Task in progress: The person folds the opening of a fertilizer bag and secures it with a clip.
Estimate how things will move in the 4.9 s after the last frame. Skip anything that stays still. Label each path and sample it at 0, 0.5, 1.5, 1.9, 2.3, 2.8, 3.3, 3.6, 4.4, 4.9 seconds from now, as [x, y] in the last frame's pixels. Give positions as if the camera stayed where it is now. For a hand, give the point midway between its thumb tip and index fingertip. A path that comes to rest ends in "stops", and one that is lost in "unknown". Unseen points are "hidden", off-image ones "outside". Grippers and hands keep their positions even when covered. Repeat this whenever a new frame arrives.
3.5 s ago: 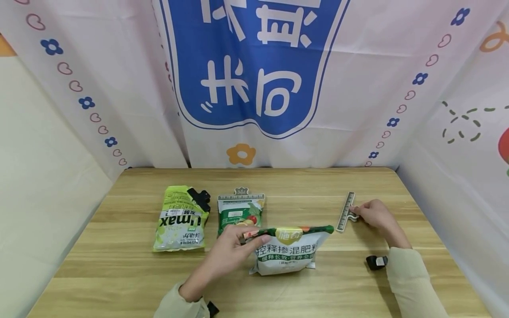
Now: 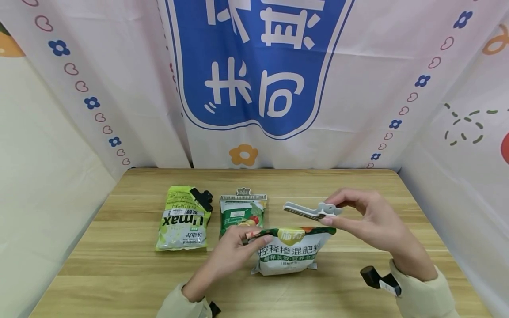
long silver metal clip: [317, 214] [309, 221] [287, 234] [286, 234] [286, 234] [287, 234] [288, 233] [288, 233] [292, 233] [292, 231]
right hand: [316, 216] [308, 224] [286, 234] [284, 235] [283, 235] [281, 233] [280, 232] [281, 234] [302, 228] [296, 250]

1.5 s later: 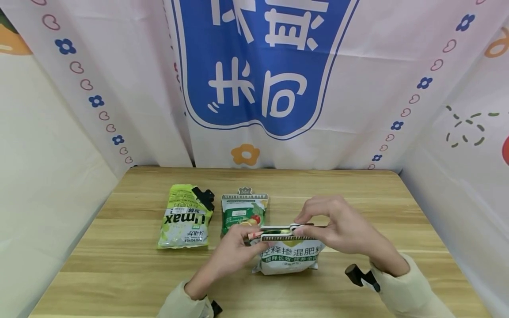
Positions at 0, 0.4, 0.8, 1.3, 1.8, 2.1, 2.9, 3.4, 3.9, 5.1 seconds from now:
left hand: [267, 243] [269, 242] [269, 242] [270, 242] [271, 240] [270, 241] [269, 243] [271, 238] [271, 239] [273, 258]
right hand: [288, 233] [286, 234] [285, 233] [283, 232] [282, 231] [283, 233] [304, 227] [297, 250] [295, 249] [291, 251]

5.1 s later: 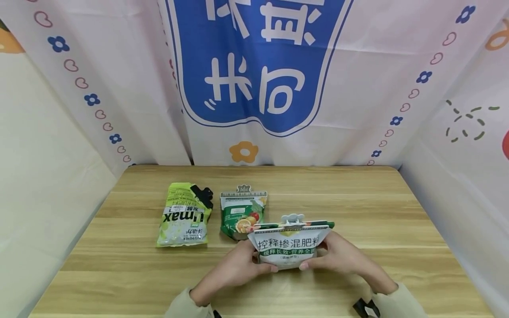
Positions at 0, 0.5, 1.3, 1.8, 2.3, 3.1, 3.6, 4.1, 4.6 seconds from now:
white fertilizer bag with green trim: [289, 247] [291, 248] [300, 239] [311, 229] [317, 219] [317, 215] [315, 216] [314, 217] hidden
long silver metal clip: [291, 225] [291, 222] [304, 209] [314, 192] [319, 181] [313, 183] [311, 185] [310, 188] hidden
left hand: [271, 255] [271, 255] [279, 249] [289, 235] [298, 219] [300, 216] [297, 221] [293, 221] unknown
right hand: [290, 249] [289, 246] [300, 240] [315, 235] [322, 220] [319, 212] [322, 216] [317, 216] unknown

